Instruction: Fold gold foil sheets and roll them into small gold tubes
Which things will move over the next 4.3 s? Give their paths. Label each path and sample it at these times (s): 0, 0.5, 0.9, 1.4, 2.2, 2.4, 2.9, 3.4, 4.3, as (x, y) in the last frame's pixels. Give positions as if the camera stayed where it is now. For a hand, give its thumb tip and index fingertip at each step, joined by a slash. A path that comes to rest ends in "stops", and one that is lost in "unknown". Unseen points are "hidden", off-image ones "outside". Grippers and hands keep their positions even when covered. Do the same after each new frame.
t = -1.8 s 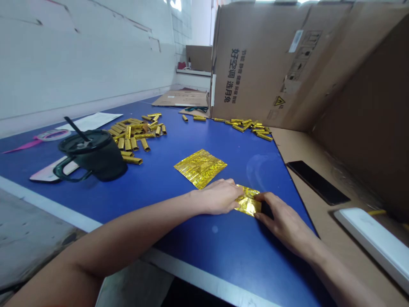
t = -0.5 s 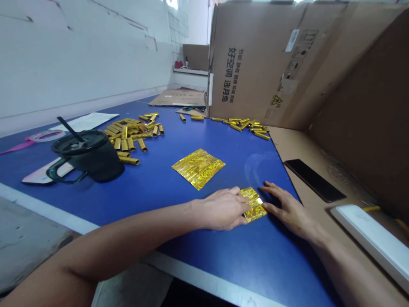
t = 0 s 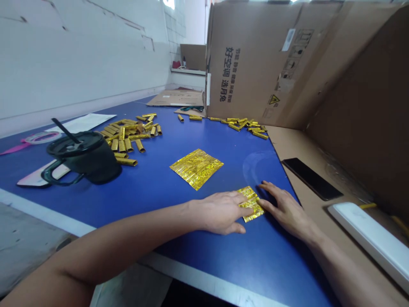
small gold foil sheet: (249, 204) (254, 211) stops
left hand: (246, 233)/(255, 213) (260, 261)/(261, 225) (258, 273)/(266, 230) (263, 289)/(268, 231) (273, 306)/(264, 229) (271, 305)/(268, 230) outside/(268, 232) (271, 306)/(268, 229) (268, 303)/(268, 235)

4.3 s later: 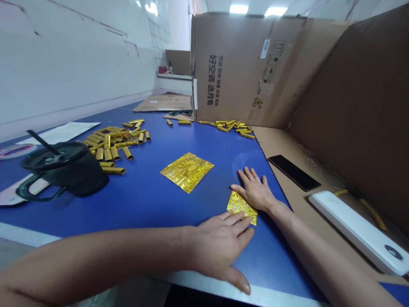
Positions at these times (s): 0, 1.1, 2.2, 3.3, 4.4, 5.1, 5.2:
small gold foil sheet: (243, 208) (246, 205) (249, 204) (246, 205) (246, 204) (237, 190) (237, 190)
left hand: (259, 291)/(258, 229) (262, 290)/(267, 220) (267, 256)/(270, 213) (266, 296)/(270, 222) (251, 240)/(256, 222) (237, 206)/(244, 201) (236, 202)/(242, 200)

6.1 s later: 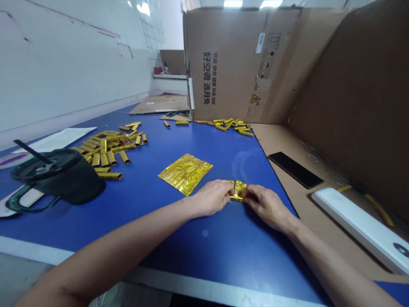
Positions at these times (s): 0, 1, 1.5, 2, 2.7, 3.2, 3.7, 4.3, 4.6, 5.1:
left hand: (228, 197)/(233, 198) (225, 192)/(226, 194) (227, 196)/(230, 196) (226, 196)/(229, 193) (230, 193)/(231, 195) (230, 193)/(233, 196) (240, 191)/(237, 192) (234, 188)/(234, 189) (233, 190)/(234, 191) (237, 191)/(233, 191)

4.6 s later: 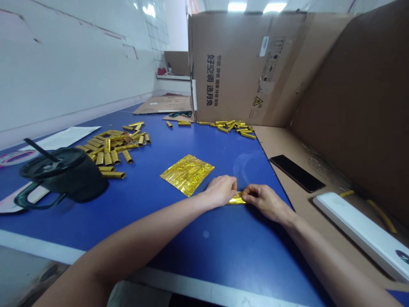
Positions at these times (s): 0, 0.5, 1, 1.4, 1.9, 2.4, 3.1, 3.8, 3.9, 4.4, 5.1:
small gold foil sheet: (237, 199) (236, 198) (237, 196) (238, 199) (238, 200) (234, 204) (240, 203) (242, 195) (242, 195) (244, 193) (248, 185)
left hand: (234, 191)/(234, 193) (238, 193)/(234, 193) (235, 191)/(231, 191) (234, 193)/(231, 193) (235, 195)/(233, 196) (234, 197)/(235, 201) (236, 201)/(239, 200) (241, 195)/(247, 200) (240, 195)/(245, 200) (243, 195)/(245, 190) (247, 191)/(253, 193)
right hand: (245, 195)/(244, 199) (243, 193)/(243, 197) (243, 192)/(244, 195) (242, 190)/(241, 191) (242, 191)/(243, 194) (241, 189)/(242, 193) (240, 188)/(243, 194) (245, 179)/(249, 188) (245, 178)/(249, 187) (246, 177)/(251, 184) (258, 169)/(258, 175)

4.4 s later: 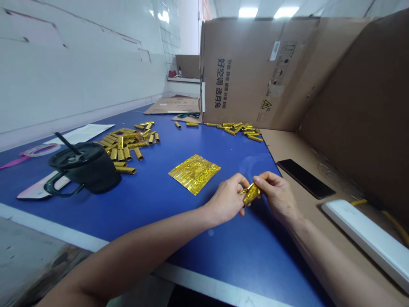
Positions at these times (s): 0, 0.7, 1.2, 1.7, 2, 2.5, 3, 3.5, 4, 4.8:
small gold foil sheet: (251, 194) (255, 187) (258, 190) (250, 185) (243, 185) (241, 185) (242, 193) stops
left hand: (249, 196)/(251, 191) (254, 192)/(259, 195) (255, 201)/(266, 198) (244, 184)/(251, 187) (237, 182)/(242, 184) (238, 184)/(240, 185) (236, 197)/(233, 199) (232, 195)/(233, 199) (236, 206)/(236, 200) (237, 211)/(240, 198)
right hand: (253, 178)/(257, 186) (265, 171)/(265, 177) (264, 172)/(265, 179) (258, 175)/(256, 176) (249, 187)/(243, 187) (249, 187)/(246, 190) (251, 197)/(246, 203) (251, 199)/(249, 205) (250, 203)/(249, 206) (242, 225)/(245, 198)

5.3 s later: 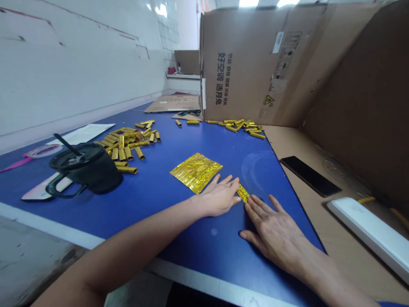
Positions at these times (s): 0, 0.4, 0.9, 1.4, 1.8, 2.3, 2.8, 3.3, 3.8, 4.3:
small gold foil sheet: (242, 193) (243, 196) (241, 194) (240, 193) (241, 196) (247, 208) (240, 191) (242, 191) (242, 189) (243, 198)
left hand: (240, 199)/(241, 183) (246, 212)/(244, 184) (246, 205)/(245, 184) (242, 196)/(243, 184) (242, 199)/(240, 183) (247, 207)/(253, 189) (238, 187)/(238, 192) (240, 186)/(238, 190) (238, 182)/(237, 188) (241, 187)/(237, 193)
right hand: (242, 231)/(242, 205) (238, 237)/(241, 207) (235, 249)/(235, 208) (232, 253)/(232, 211) (248, 206)/(241, 202) (252, 197)/(254, 205) (246, 185)/(248, 194) (249, 185)/(252, 198) (252, 183)/(252, 194) (246, 189)/(250, 210)

